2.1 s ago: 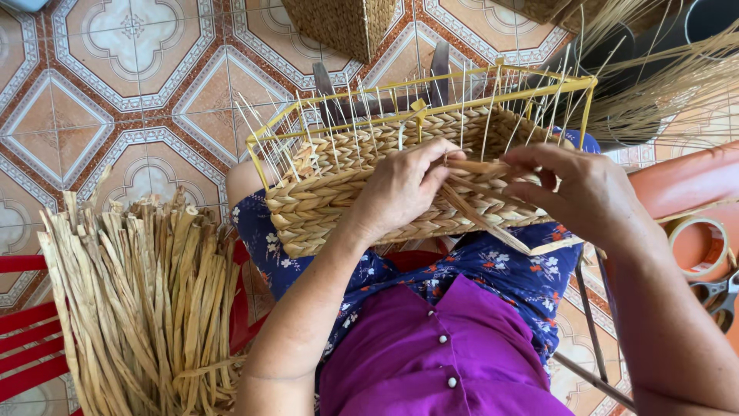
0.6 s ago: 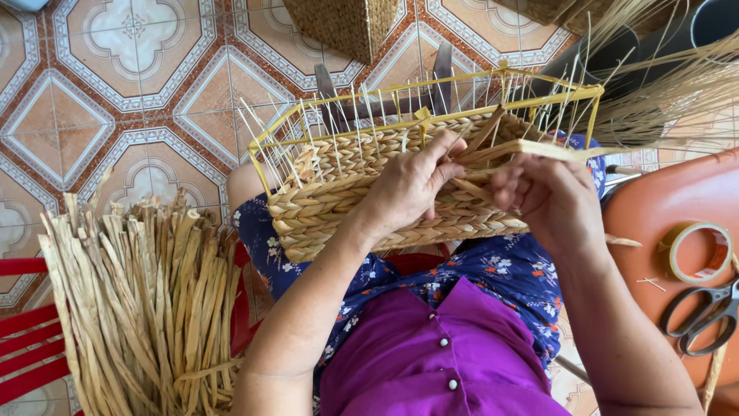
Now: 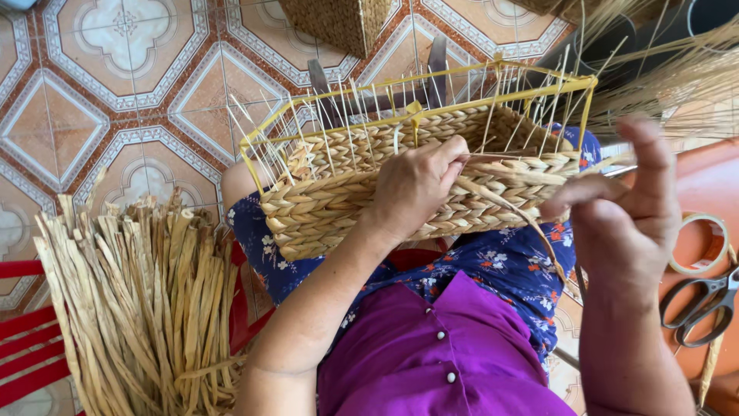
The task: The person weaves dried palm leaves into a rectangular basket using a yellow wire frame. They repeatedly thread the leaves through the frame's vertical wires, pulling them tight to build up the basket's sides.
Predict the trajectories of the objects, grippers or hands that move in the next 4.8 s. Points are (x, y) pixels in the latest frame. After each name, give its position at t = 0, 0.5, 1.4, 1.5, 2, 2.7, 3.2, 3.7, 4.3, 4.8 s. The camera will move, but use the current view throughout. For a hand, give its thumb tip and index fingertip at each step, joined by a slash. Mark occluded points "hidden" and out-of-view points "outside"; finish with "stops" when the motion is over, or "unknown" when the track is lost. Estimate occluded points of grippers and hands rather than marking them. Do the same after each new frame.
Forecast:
short dried palm leaf strand: (560, 178) (498, 172) (628, 161) (625, 161) (519, 223) (509, 203) (514, 153) (582, 156) (516, 163) (522, 164)
long dried palm leaf strand: (529, 222) (537, 227) (558, 129) (561, 115) (535, 171) (590, 186) (663, 157) (634, 171) (680, 226) (664, 264)
left hand: (466, 162)/(461, 159) (457, 154)/(463, 143) (470, 168)/(466, 163) (469, 170)/(467, 161) (482, 162)/(481, 161) (469, 163)/(470, 133) (490, 162)/(482, 160) (483, 172)/(492, 154) (502, 169)/(501, 162) (488, 165)/(480, 141)
right hand: (578, 201)/(600, 134) (509, 177)/(506, 169) (501, 164)/(497, 131) (494, 146)/(494, 129) (532, 193)/(536, 164) (507, 211)/(517, 180) (523, 173)/(517, 150) (511, 159)/(511, 139) (522, 178)/(529, 153) (525, 190)/(540, 178)

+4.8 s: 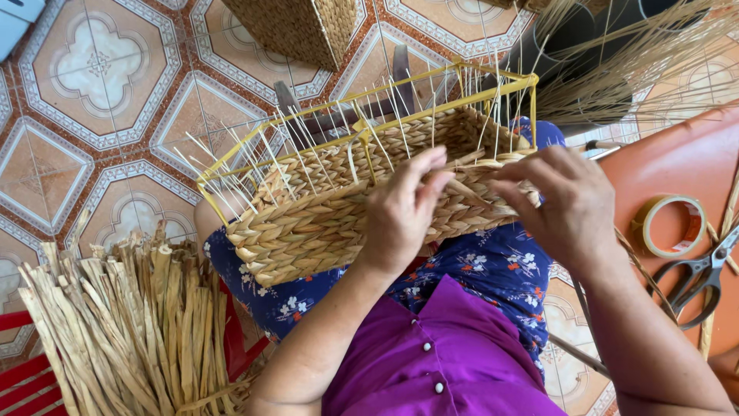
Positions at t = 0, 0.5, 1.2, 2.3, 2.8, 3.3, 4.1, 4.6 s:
woven basket with yellow wire frame: (373, 176) (374, 175) (372, 173) hidden hidden (401, 182) (371, 180) (374, 179)
short dried palm leaf strand: (483, 164) (549, 105) (507, 145) hidden hidden (516, 151) (531, 157) (500, 163)
long dried palm leaf strand: (629, 252) (642, 233) (527, 225) (521, 223) stops
long pale dried palm leaf strand: hidden hidden hidden hidden (98, 330) (80, 274) (629, 236) (645, 162)
left hand: (446, 170)/(435, 148) (469, 155)/(461, 160) (471, 152)/(471, 153) (126, 303)/(117, 298) (126, 333)/(120, 334) (98, 304)/(86, 291) (452, 212)/(455, 191) (475, 173)/(472, 166)
right hand: (489, 190)/(501, 177) (512, 166)/(508, 156) (518, 166)/(519, 138) unknown

